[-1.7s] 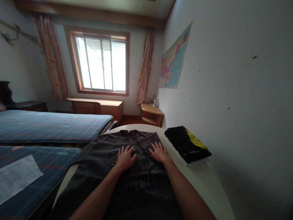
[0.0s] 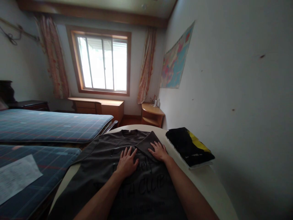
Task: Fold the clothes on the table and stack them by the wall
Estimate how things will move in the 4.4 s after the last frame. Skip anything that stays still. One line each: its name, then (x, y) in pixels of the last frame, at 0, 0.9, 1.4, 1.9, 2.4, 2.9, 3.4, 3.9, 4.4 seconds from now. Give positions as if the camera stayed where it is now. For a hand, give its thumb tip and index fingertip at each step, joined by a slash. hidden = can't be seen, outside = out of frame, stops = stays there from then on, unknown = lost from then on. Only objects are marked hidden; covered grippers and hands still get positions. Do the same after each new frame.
dark gray printed T-shirt: (129, 174) (129, 174) (129, 173) (131, 171) (130, 172) (129, 173) (128, 173) (124, 173) (117, 173)
left hand: (137, 160)/(137, 149) (143, 164)/(142, 152) (132, 146)/(129, 139) (127, 142)/(127, 136) (147, 141)/(147, 135) (150, 145)/(150, 140) (149, 146)/(150, 140) (140, 137)/(141, 130) (129, 146)/(134, 138)
right hand: (149, 147)/(151, 142) (156, 142)/(156, 135) (158, 145)/(157, 141) (157, 145)/(157, 141) (153, 149)/(150, 141) (163, 169)/(161, 164) (171, 179)/(166, 173) (157, 181)/(151, 166) outside

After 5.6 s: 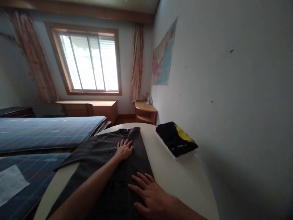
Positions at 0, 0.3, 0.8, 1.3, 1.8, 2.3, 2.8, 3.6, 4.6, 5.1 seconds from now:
dark gray printed T-shirt: (111, 171) (124, 171) (126, 167) stops
left hand: (132, 147)/(132, 141) (143, 149)/(142, 142) (141, 149)/(141, 142) (141, 149)/(141, 139) (140, 149)/(141, 139) (141, 151)/(146, 146) (139, 147)/(141, 140) (140, 148)/(141, 143) (139, 148)/(142, 143) (136, 154)/(134, 145)
right hand: (135, 210)/(128, 187) outside/(141, 193) (149, 140)/(148, 136) (148, 132)/(148, 129) (143, 139)/(141, 136) (142, 136)/(140, 134) (141, 131)/(144, 128) (140, 137)/(143, 134) (141, 149)/(142, 143) (140, 146)/(142, 140)

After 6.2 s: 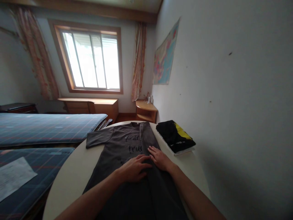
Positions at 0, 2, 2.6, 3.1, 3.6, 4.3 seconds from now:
left hand: (145, 175)/(153, 167) (156, 207)/(160, 211) (96, 145)/(93, 144) (108, 137)/(114, 131) (110, 148)/(113, 140) (108, 147)/(111, 144)

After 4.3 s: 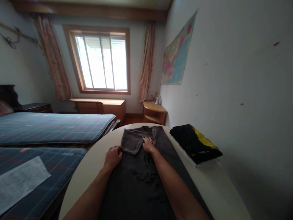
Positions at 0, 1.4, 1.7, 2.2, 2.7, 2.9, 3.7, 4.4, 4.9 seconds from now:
dark gray printed T-shirt: (144, 166) (145, 167) (145, 167) (146, 166) (147, 165) (149, 165) (157, 168) (154, 164) (155, 165)
left hand: (120, 152)/(123, 149) (121, 150)/(122, 149) (121, 149)/(119, 145) (124, 151)/(123, 149) (124, 161)/(123, 159) (129, 160)/(128, 158) (154, 171)/(152, 158) (152, 160)/(149, 150) (146, 170)/(144, 166)

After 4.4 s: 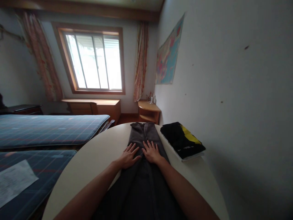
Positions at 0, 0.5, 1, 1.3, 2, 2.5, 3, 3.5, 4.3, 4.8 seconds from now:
dark gray printed T-shirt: (144, 161) (143, 162) (147, 168) (146, 167) (145, 166) (145, 164) (145, 165) (147, 175) (145, 166) (145, 162)
left hand: (141, 157)/(139, 148) (133, 166)/(133, 163) (137, 205)/(144, 178) (137, 210)/(150, 205) outside/(160, 214) outside outside/(161, 192) unknown
right hand: (142, 149)/(144, 142) (146, 153)/(142, 148) (152, 167)/(147, 155) (152, 168)/(146, 159) (151, 168)/(145, 161) (143, 162)/(141, 158) (145, 169)/(142, 159) (153, 206)/(146, 191) (135, 138)/(135, 133) (135, 133)/(135, 129)

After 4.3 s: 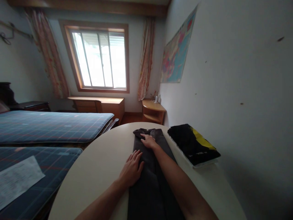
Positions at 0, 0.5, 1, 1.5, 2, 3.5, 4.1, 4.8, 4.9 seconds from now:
dark gray printed T-shirt: (152, 170) (152, 165) (152, 164) (153, 167) (154, 170) (153, 168) (153, 170) (152, 178) (152, 179)
left hand: (143, 162)/(143, 153) (146, 166)/(146, 155) (145, 165)/(146, 154) (145, 166)/(145, 154) (145, 162)/(144, 152) (151, 187)/(152, 167) (150, 215)/(154, 186) outside outside
right hand: (141, 139)/(141, 134) (141, 134)/(141, 130) (139, 132)/(138, 128) (145, 140)/(143, 138) (154, 143)/(151, 139) (154, 184)/(153, 166) (160, 218)/(155, 189) outside outside

